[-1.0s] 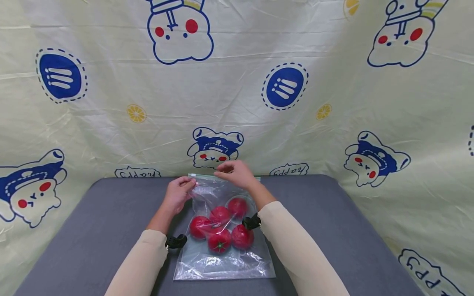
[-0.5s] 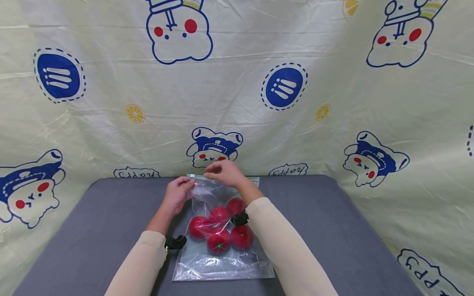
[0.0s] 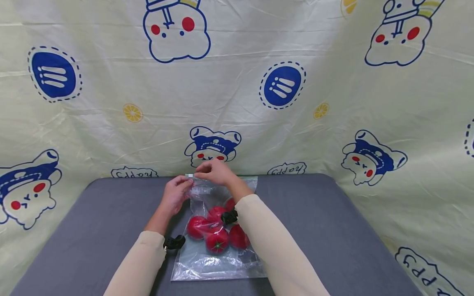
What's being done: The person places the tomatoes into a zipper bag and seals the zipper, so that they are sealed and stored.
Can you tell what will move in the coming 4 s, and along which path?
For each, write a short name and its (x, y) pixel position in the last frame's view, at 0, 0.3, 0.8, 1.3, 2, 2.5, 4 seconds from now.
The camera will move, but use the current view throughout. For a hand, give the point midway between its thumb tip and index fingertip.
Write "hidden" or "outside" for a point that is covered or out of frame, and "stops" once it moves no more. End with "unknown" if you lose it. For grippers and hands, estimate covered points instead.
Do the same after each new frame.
right hand: (204, 174) (202, 176) (200, 177) (201, 178) (204, 178) (207, 178) (221, 179)

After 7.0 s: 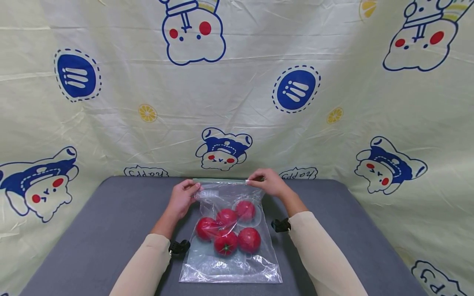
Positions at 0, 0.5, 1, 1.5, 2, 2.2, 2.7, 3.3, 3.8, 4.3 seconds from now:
right hand: (255, 182) (257, 182) (261, 181) (264, 181) (267, 181) (269, 181) (271, 181) (273, 180) stops

